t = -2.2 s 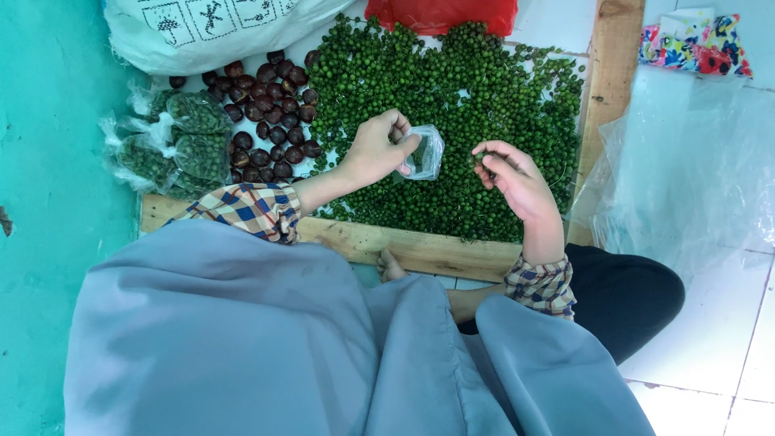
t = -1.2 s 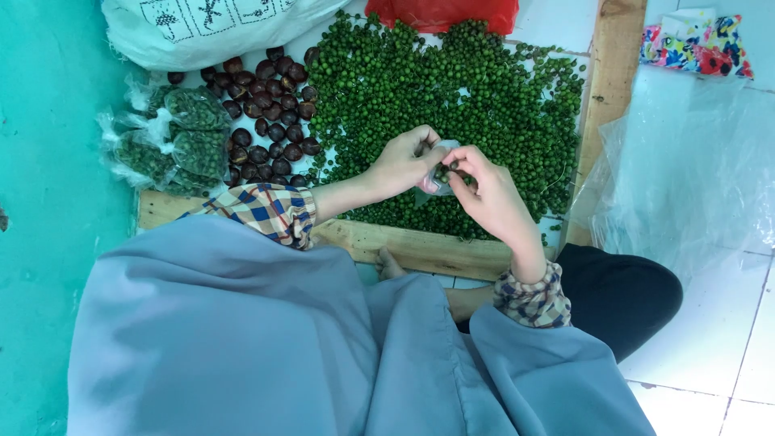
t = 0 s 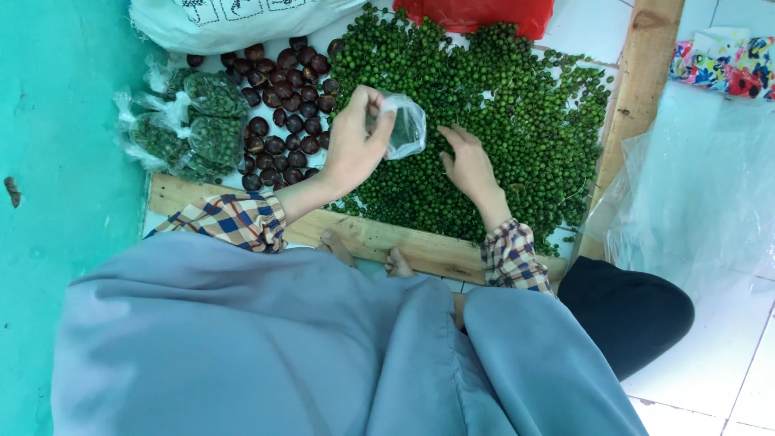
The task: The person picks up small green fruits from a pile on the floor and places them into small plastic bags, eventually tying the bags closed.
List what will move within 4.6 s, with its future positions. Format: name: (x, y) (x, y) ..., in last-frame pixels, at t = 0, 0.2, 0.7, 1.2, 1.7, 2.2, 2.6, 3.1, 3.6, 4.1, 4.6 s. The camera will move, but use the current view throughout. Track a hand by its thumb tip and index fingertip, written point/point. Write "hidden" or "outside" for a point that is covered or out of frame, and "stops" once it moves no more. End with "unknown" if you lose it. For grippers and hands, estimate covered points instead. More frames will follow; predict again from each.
small clear plastic bag: (403, 127) (402, 151) (425, 142) (458, 176) (409, 135) (370, 124) (374, 127) (398, 138) (426, 152) (441, 165) (409, 145)
handful of small green fruits: hidden hidden (492, 154) (472, 172) hidden hidden hidden hidden hidden hidden hidden
handful of small green fruits: hidden hidden hidden hidden hidden hidden hidden (463, 147) (481, 146) (473, 171) (453, 156)
left hand: (385, 109)/(385, 110) (405, 155)/(402, 151) (413, 133)/(411, 131) (456, 158)/(455, 157) (391, 114)/(395, 121) (344, 109)/(347, 116) (349, 114)/(352, 122) (374, 122)/(380, 129) (415, 142)/(415, 141) (437, 147)/(438, 150) (399, 123)/(405, 125)
right hand: (444, 154)/(438, 128) (450, 156)/(444, 136) (495, 150)/(485, 142) (482, 178)/(460, 176) (470, 126)/(463, 116) (395, 167)/(390, 147) (408, 159)/(409, 144) (472, 150)/(466, 146) (491, 140)/(477, 141) (443, 177)/(437, 153) (462, 166)/(443, 141)

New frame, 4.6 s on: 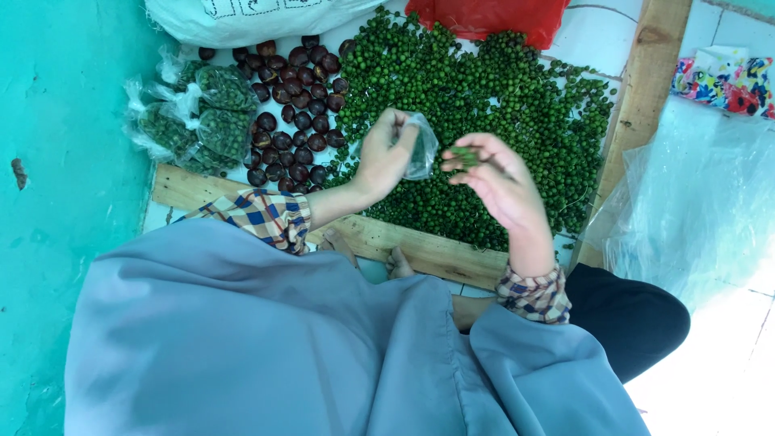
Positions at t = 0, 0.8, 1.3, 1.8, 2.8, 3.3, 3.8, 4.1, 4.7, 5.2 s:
small clear plastic bag: (419, 147) (352, 126) (383, 155) (372, 142) (434, 154) (398, 132) (410, 141) (422, 142) (457, 149) (466, 150)
handful of small green fruits: hidden hidden hidden hidden hidden hidden hidden (468, 163) (488, 155) (518, 144)
left hand: (411, 124)/(416, 127) (323, 107)/(332, 117) (377, 142)/(377, 146) (358, 126)/(361, 134) (430, 126)/(433, 134) (376, 108)/(382, 115) (392, 121)/(395, 125) (403, 121)/(408, 126) (443, 124)/(444, 128) (451, 124)/(452, 130)
right hand: (472, 168)/(455, 143) (417, 133)/(413, 124) (409, 147)/(405, 141) (401, 156)/(394, 144) (446, 149)/(434, 134) (435, 117)/(431, 98) (435, 148)/(430, 140) (468, 154)/(460, 149) (478, 158)/(475, 148) (510, 149)/(501, 139)

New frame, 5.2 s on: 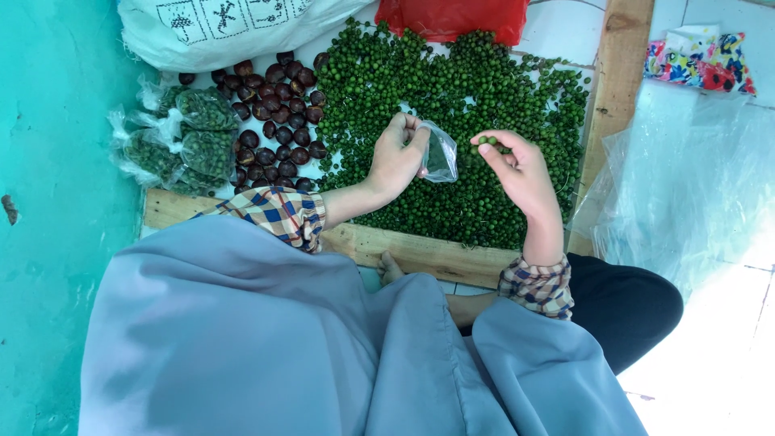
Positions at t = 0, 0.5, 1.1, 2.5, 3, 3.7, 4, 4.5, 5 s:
small clear plastic bag: (440, 153) (458, 164) (427, 145) (440, 161) (471, 172) (471, 153) (421, 133) (375, 157) (407, 171)
handful of small green fruits: (490, 143) (469, 165) hidden hidden hidden hidden hidden hidden hidden
handful of small green fruits: hidden hidden hidden (471, 165) (526, 160) hidden hidden hidden hidden
left hand: (422, 128)/(425, 134) (459, 145)/(461, 148) (411, 126)/(414, 128) (431, 138)/(432, 142) (479, 149)/(477, 147) (472, 132)/(474, 138) (418, 107)/(419, 118) (386, 128)/(379, 140) (417, 138)/(414, 161)
right hand: (482, 148)/(473, 139) (462, 171)/(463, 153) (465, 170)/(467, 148) (471, 173)/(461, 142) (514, 156)/(507, 144) (473, 161)/(468, 155) (481, 133)/(472, 122) (452, 163)/(450, 155) (490, 140)/(470, 144)

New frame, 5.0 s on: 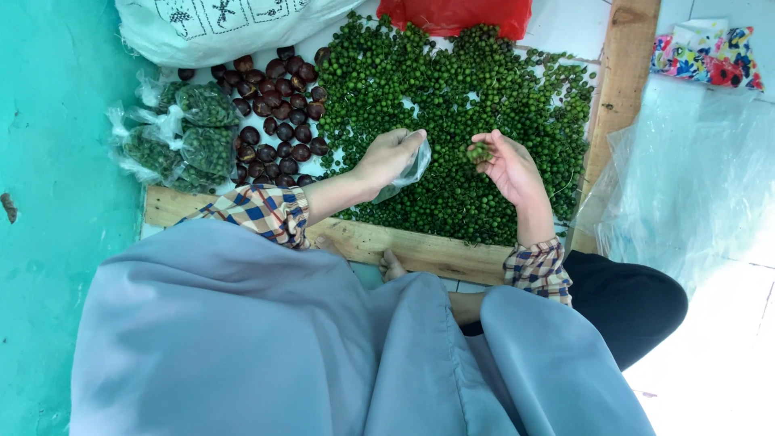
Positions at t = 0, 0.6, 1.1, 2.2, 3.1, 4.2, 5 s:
small clear plastic bag: (409, 166) (414, 165) (427, 166) (400, 140) (437, 177) (465, 155) (389, 132)
handful of small green fruits: (480, 153) (478, 143) (442, 153) hidden hidden hidden hidden
handful of small green fruits: hidden hidden hidden hidden (453, 175) (472, 154) hidden
left hand: (420, 132)/(416, 156) (423, 136)/(421, 154) (437, 132)/(449, 141) (393, 114)/(399, 119) (450, 138)/(458, 148) (468, 122)/(476, 128) (368, 96)/(377, 108)
right hand: (495, 134)/(474, 138) (476, 151)/(470, 140) (449, 159)/(438, 154) (447, 162)/(441, 149) (450, 180)/(440, 170) (459, 152)/(462, 142) (411, 155)/(401, 136)

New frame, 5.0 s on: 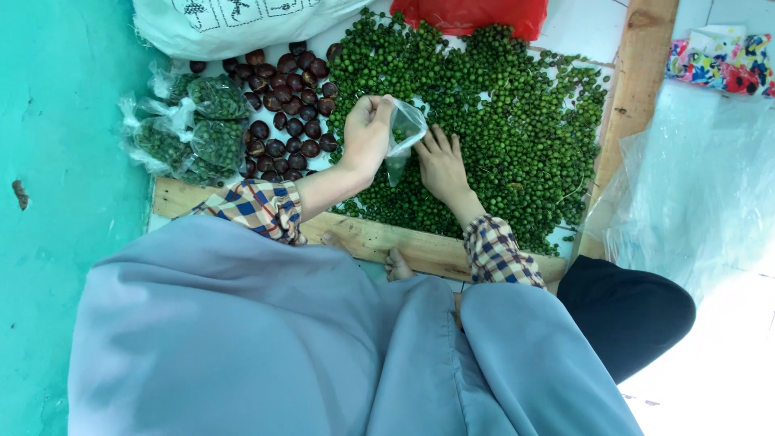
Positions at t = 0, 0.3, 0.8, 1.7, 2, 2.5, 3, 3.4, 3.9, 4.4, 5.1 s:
small clear plastic bag: (404, 133) (400, 134) (456, 140) (462, 135) (459, 134) (466, 145) (463, 146) (462, 147) (462, 148) (464, 148) (469, 172)
handful of small green fruits: hidden hidden hidden hidden hidden (523, 183) (508, 171) (505, 174) (511, 178) (516, 185) (485, 167)
left hand: (385, 97)/(394, 109) (381, 102)/(390, 112) (464, 111)/(465, 122) (454, 108)/(463, 117) (449, 104)/(457, 112) (459, 113)/(466, 123) (455, 113)/(461, 124) (453, 115)/(459, 127) (456, 116)/(462, 125) (457, 117)/(463, 127) (491, 136)/(500, 147)
right hand: (423, 157)/(414, 138) (423, 154)/(422, 145) (508, 151)/(506, 112) (512, 150)/(512, 138) (488, 175)/(484, 164) (538, 163)/(531, 168) (496, 180)/(488, 145) (506, 170)/(486, 170) (491, 170)/(494, 172) (514, 170)/(499, 168) (501, 177)/(495, 164)

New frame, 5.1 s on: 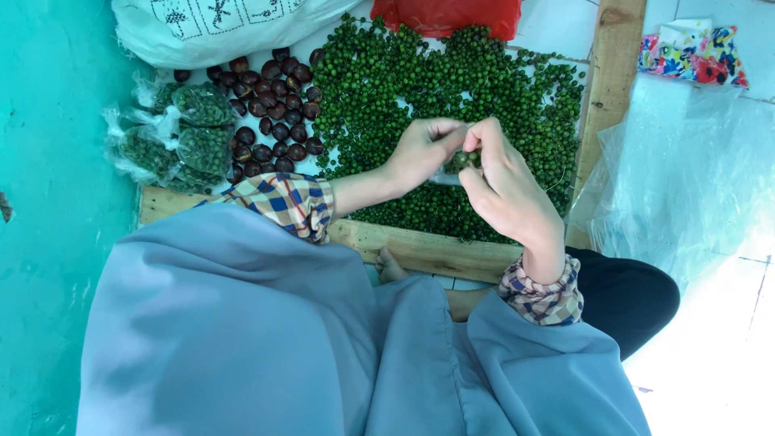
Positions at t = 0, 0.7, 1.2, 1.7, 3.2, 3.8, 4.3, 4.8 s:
small clear plastic bag: (452, 166) (464, 135) (456, 170) (485, 131) (493, 145) (517, 149) (479, 164) (462, 175)
left hand: (471, 130)/(480, 140) (475, 100)/(488, 111) (518, 136)/(505, 145) (464, 152)/(456, 151) (480, 195)/(458, 151) (477, 173)/(480, 177) (460, 183)/(458, 191) (445, 190)/(441, 195)
right hand: (481, 168)/(474, 156) (494, 138)/(473, 126) (463, 149)/(458, 144) (518, 112)/(476, 122) (531, 134)/(569, 93) (614, 118)/(628, 155) (537, 104)/(521, 101) (496, 125)/(490, 127)

